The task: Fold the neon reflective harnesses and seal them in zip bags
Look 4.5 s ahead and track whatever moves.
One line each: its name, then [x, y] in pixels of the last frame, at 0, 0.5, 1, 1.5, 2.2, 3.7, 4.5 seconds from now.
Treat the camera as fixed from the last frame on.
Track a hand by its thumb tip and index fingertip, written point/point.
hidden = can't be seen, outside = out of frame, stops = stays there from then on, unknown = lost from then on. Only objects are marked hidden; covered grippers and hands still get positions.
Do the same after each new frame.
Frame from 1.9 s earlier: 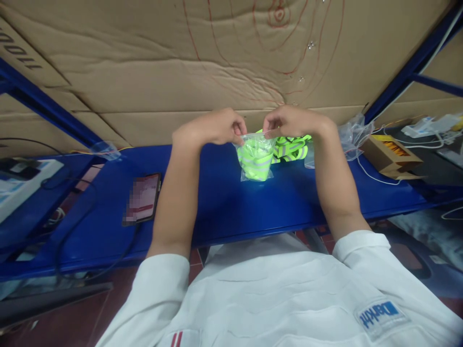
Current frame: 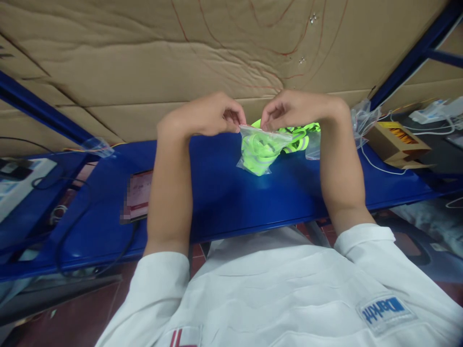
clear zip bag with folded neon harness: [260, 149] [265, 153] [265, 155] [262, 155] [262, 156] [259, 151] [248, 147]
left hand: [242, 131]/[243, 130] [247, 135]/[250, 133] [254, 134]/[258, 132] [246, 135]/[252, 132] [255, 132]/[254, 129] [252, 133]/[253, 131] [248, 129]/[244, 128]
right hand: [270, 130]/[264, 134] [260, 132]/[261, 134] [263, 139]/[266, 136] [262, 117]/[265, 129] [269, 135]/[267, 135] stops

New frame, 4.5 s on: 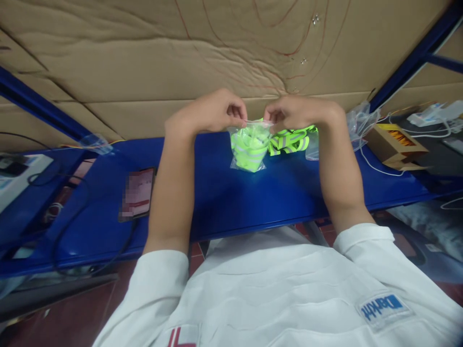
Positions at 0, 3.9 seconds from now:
clear zip bag with folded neon harness: [250, 146] [186, 118]
neon reflective harness with black buckle: [289, 141] [283, 93]
left hand: [249, 128]/[245, 127] [272, 129]/[269, 68]
right hand: [271, 133]/[266, 130] [331, 24]/outside

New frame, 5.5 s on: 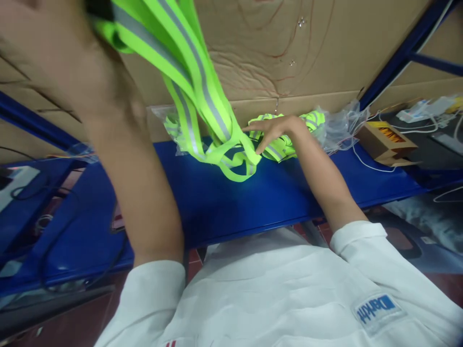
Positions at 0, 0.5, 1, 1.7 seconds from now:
neon reflective harness with black buckle: hidden hidden [233, 140] [245, 146]
right hand: [260, 154]/[244, 133] [258, 152]/[242, 142] [260, 74]/[247, 83] [250, 111]/[254, 104]

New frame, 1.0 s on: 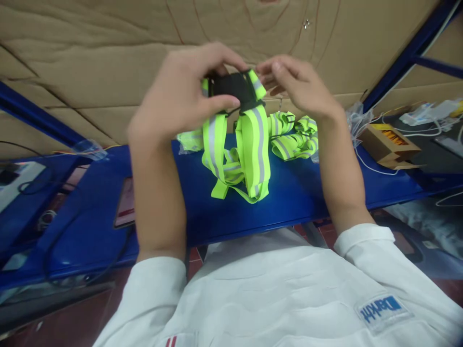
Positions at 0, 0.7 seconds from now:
neon reflective harness with black buckle: [237, 140] [248, 145]
left hand: [245, 97]/[245, 66] [251, 117]/[252, 101]
right hand: [265, 75]/[252, 84] [254, 111]/[258, 104]

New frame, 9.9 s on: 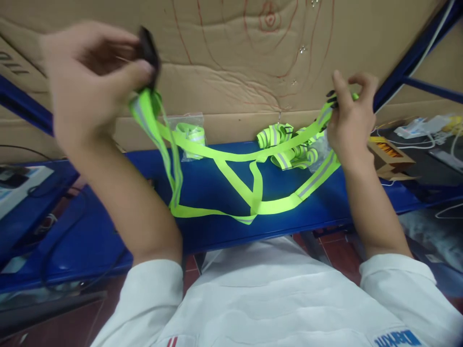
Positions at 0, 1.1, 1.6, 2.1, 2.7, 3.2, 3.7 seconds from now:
neon reflective harness with black buckle: [242, 173] [234, 156] [234, 157] [236, 161] [243, 150] [267, 142] [257, 149]
right hand: [342, 109]/[338, 71] [264, 83]/[252, 30] [260, 92]/[242, 31] [250, 111]/[233, 46] [252, 117]/[251, 103] [278, 41]/[279, 84] [269, 80]/[260, 78]

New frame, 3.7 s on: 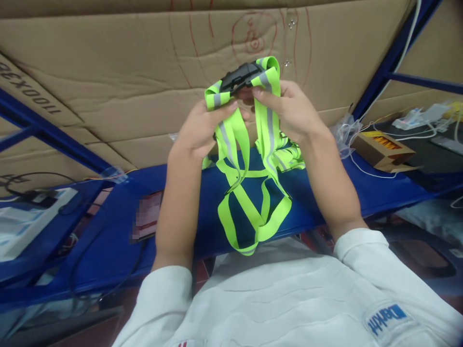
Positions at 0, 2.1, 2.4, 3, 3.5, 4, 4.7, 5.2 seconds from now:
neon reflective harness with black buckle: [250, 154] [245, 155] [242, 161] [240, 159] [241, 158] [243, 156] [240, 160] [240, 151]
left hand: [246, 104]/[243, 99] [265, 145]/[266, 145] [261, 149]/[262, 151] [244, 127]/[254, 128] [244, 115]/[243, 96] [243, 104]/[241, 84] [242, 113]/[243, 117] [228, 94]/[228, 98]
right hand: [250, 96]/[246, 94] [256, 85]/[263, 96] [246, 118]/[243, 102] [247, 143]/[231, 91] [244, 104]/[237, 92] [249, 109]/[251, 70] [240, 113]/[249, 105] [243, 102]/[247, 108]

